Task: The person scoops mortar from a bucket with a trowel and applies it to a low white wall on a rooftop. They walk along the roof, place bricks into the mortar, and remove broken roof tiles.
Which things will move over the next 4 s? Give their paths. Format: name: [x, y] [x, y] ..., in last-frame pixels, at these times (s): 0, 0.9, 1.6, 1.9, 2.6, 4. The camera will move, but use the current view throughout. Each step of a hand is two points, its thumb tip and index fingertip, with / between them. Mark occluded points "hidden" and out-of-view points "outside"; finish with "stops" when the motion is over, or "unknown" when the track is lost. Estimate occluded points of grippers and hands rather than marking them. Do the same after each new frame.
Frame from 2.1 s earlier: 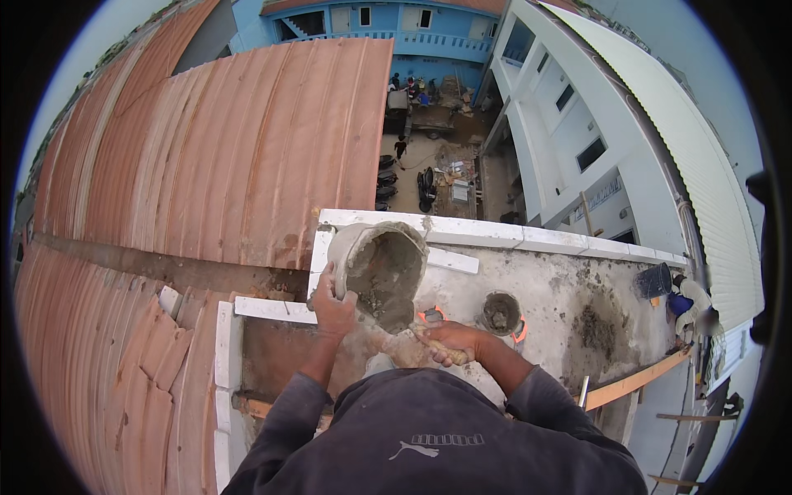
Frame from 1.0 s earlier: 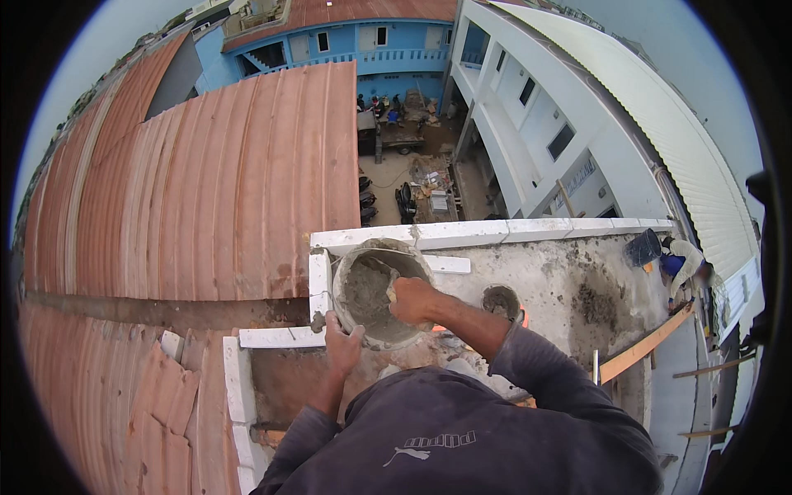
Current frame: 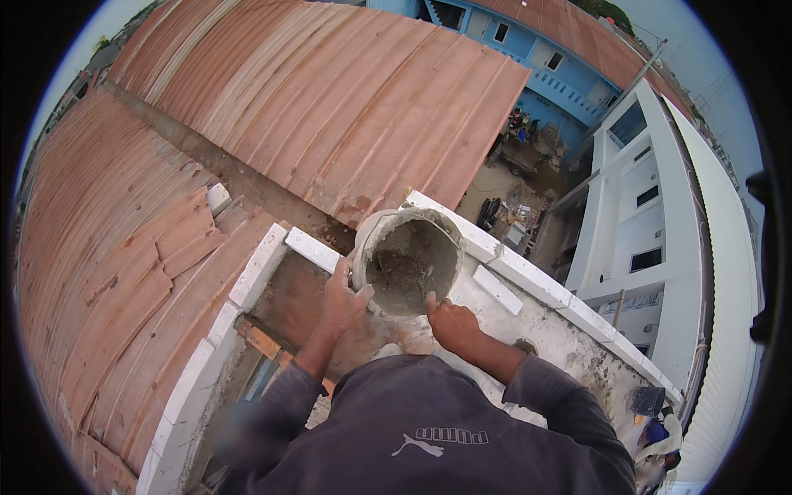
light grey mortar bucket: [408, 260] [299, 222] [223, 279] [237, 286] [247, 278] [234, 223]
wooden-handled trowel: [428, 295] [315, 270] [251, 234] [291, 217] [284, 235] [226, 246]
left hand: [367, 291]/[360, 262] [276, 265]/[268, 252] [209, 296]/[203, 294] [222, 299]/[215, 298] [231, 285]/[225, 283] [205, 233]/[209, 220]
right hand: [441, 319]/[439, 306] [316, 273]/[310, 276] [257, 238]/[255, 246] [293, 222]/[296, 225] [278, 250]/[282, 253] [224, 265]/[228, 257]

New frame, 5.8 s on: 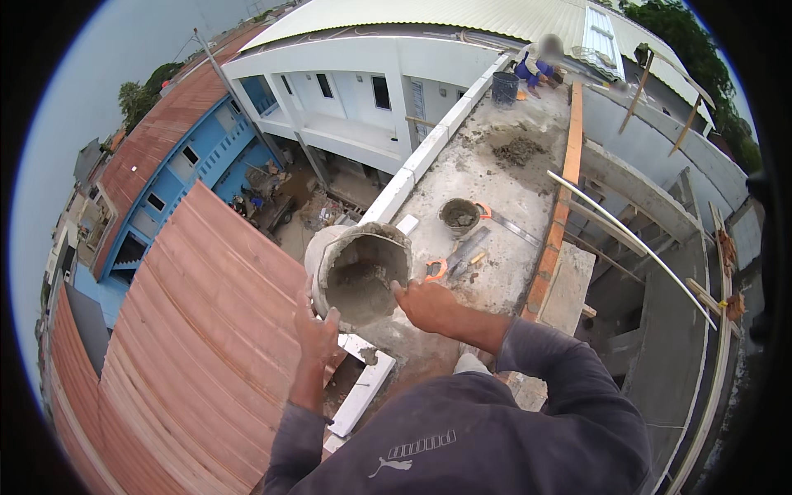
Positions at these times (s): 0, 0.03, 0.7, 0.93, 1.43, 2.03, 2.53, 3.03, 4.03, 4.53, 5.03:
light grey mortar bucket: [360, 273] [364, 269] [462, 172] [475, 165] [457, 158] [412, 241] [404, 252] [410, 249] stops
mortar bucket with wire handle: [459, 218] [459, 218] [459, 218] [459, 218] [459, 218] [459, 218] [459, 218] [458, 223] [461, 205] [462, 200] [486, 213]
wooden-handled trowel: [390, 283] [392, 269] [487, 208] [482, 193] [469, 160] [493, 133] [477, 216] [469, 218] [484, 209] [459, 197] [483, 207]
left hand: [333, 313]/[321, 288] [339, 305]/[328, 282] [435, 202]/[434, 185] [442, 176]/[438, 156] [441, 176]/[432, 171] [418, 266]/[411, 279] [409, 269]/[411, 275] [455, 239]/[447, 244] [476, 225]/[452, 236] [483, 217]/[467, 234] [506, 226]/[497, 247]
right hand: [409, 304]/[397, 279] [415, 296]/[404, 271] [493, 212]/[479, 213] [495, 200]/[479, 202] [480, 163]/[466, 166] [504, 148]/[497, 138] [485, 217]/[486, 214] [479, 216]/[477, 215] [495, 209]/[495, 209] [468, 187]/[467, 187] [493, 201]/[485, 202]

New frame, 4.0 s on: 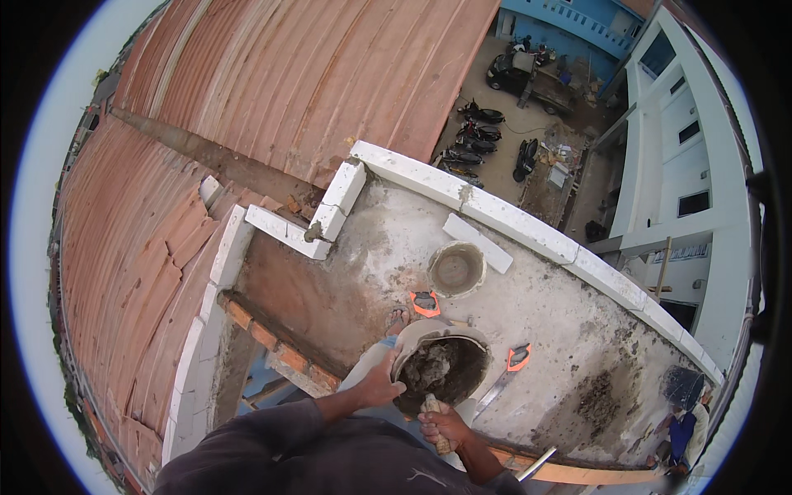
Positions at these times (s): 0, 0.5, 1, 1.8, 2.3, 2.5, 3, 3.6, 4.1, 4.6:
mortar bucket with wire handle: [436, 365] [397, 384] [367, 415] [209, 355] [182, 306] [174, 288] [168, 285] [221, 285] [265, 284] [264, 289]
wooden-handled trowel: [431, 396] [418, 373] [406, 403] [259, 341] [201, 294] [196, 275] [189, 280] [232, 264] [251, 228] [265, 235]
left hand: [404, 382]/[400, 343] [382, 401]/[363, 372] [363, 428]/[340, 408] [225, 373]/[215, 356] [194, 327]/[189, 322] [185, 312]/[181, 310] [178, 303]/[176, 304] [231, 301]/[228, 306] [273, 303]/[273, 309] [272, 330]/[271, 337]
right hand: [422, 413]/[427, 412] [433, 392]/[440, 387] [414, 421]/[420, 406] [254, 347]/[271, 333] [204, 294]/[211, 286] [193, 271]/[205, 263] [186, 279]/[197, 272] [233, 268]/[235, 259] [252, 229]/[255, 228] [264, 234]/[268, 235]

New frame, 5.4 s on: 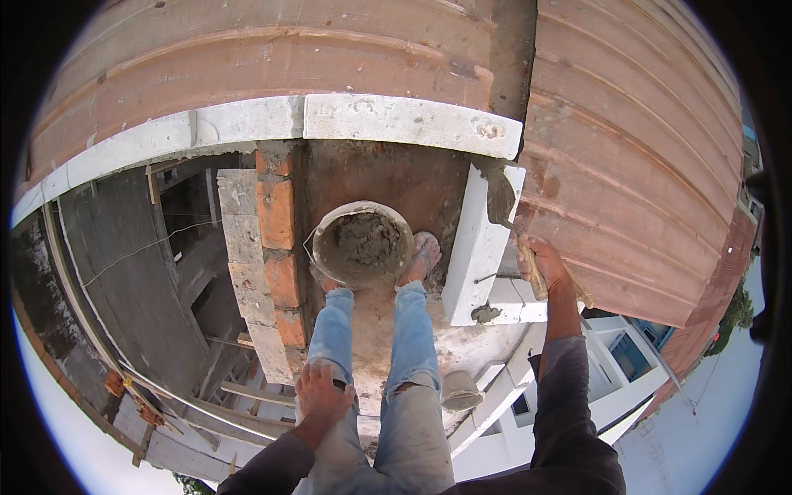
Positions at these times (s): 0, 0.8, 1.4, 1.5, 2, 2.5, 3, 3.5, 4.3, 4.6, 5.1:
wooden-handled trowel: [510, 225] [466, 212] [490, 222] [488, 224] [411, 219] [490, 194] [478, 256] [431, 356] [420, 301] [413, 297] [434, 225]
left hand: [349, 388]/[328, 366] [345, 386]/[324, 364] [344, 384]/[322, 362] [343, 384]/[322, 362] [340, 383]/[322, 362] [339, 382]/[322, 362] [339, 377]/[323, 356] [310, 380]/[296, 356] [318, 408]/[311, 390] [320, 401]/[311, 380] [314, 400]/[307, 379]
right hand: [525, 235]/[518, 245] [458, 223]/[461, 227] [495, 235]/[489, 241] [491, 240]/[486, 246] [462, 188]/[457, 193] [473, 209]/[481, 217] [466, 275]/[478, 275] [416, 370]/[426, 371] [405, 309]/[411, 310] [403, 297]/[406, 301] [427, 222]/[430, 229]

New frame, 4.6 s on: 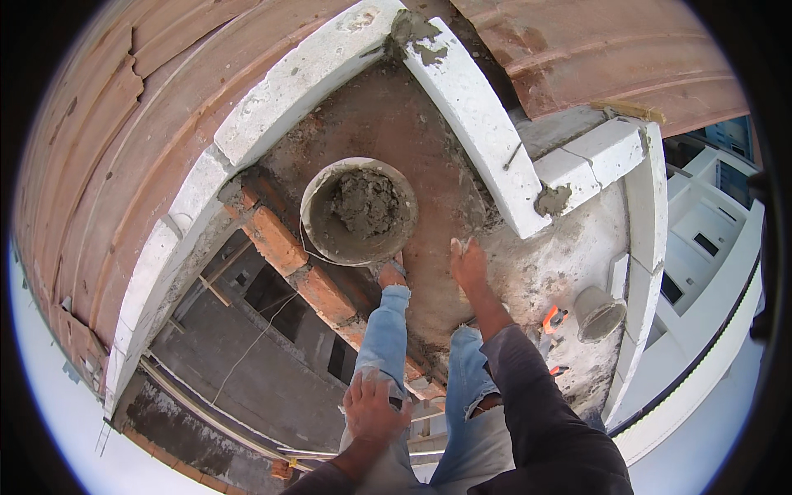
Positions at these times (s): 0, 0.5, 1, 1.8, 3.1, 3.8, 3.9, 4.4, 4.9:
wooden-handled trowel: [468, 235] [429, 147] [486, 250] [514, 245] [542, 257] [565, 300] [579, 315] [592, 225] [554, 298]
left hand: [407, 404]/[389, 384] [398, 405]/[381, 385] [402, 408]/[386, 389] [393, 411]/[380, 393] [382, 403]/[370, 383] [389, 397]/[377, 378] [391, 396]/[376, 376] [489, 249]/[474, 233] [436, 261]/[425, 246]
right hand: [455, 242]/[466, 245] [419, 150]/[432, 155] [463, 252]/[473, 254] [473, 242]/[478, 232] [489, 241]/[485, 247] [477, 281]/[482, 283] [491, 306]/[494, 298] [558, 231]/[562, 226] [470, 320]/[477, 309]

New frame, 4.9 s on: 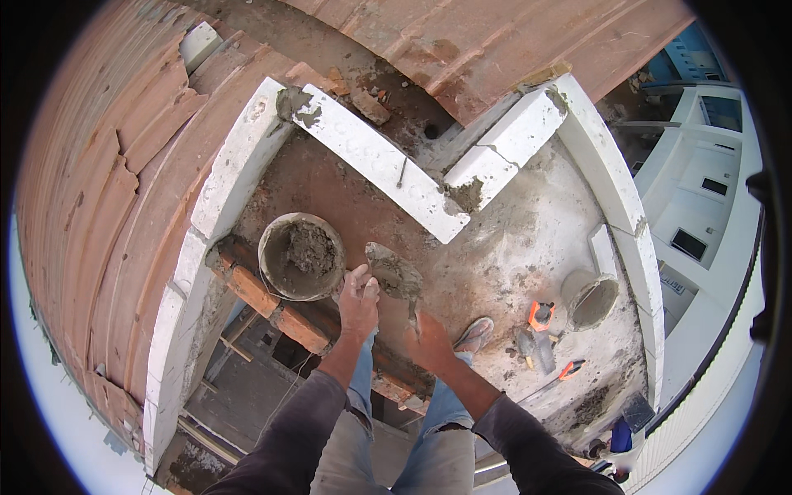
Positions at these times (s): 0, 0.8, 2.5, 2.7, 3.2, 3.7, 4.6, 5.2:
mortar bucket with wire handle: [301, 256] [315, 251] [275, 247] [275, 247] [275, 247] hidden hidden hidden
wooden-handled trowel: [403, 287] [278, 248] hidden [281, 241] hidden hidden hidden hidden
left hand: [369, 283]/[362, 273] [287, 290]/[280, 281] [349, 199]/[329, 182] [342, 282]/[330, 248] [297, 373]/[254, 276] [274, 206]/[208, 194] [258, 107]/[208, 92] [267, 29]/[241, 13]
right hand: [405, 328]/[414, 318] [321, 289]/[329, 275] [521, 160]/[543, 154] [534, 111]/[562, 121] [530, 119]/[561, 125] [526, 123]/[557, 126] [513, 119]/[548, 123] [504, 118]/[538, 125]

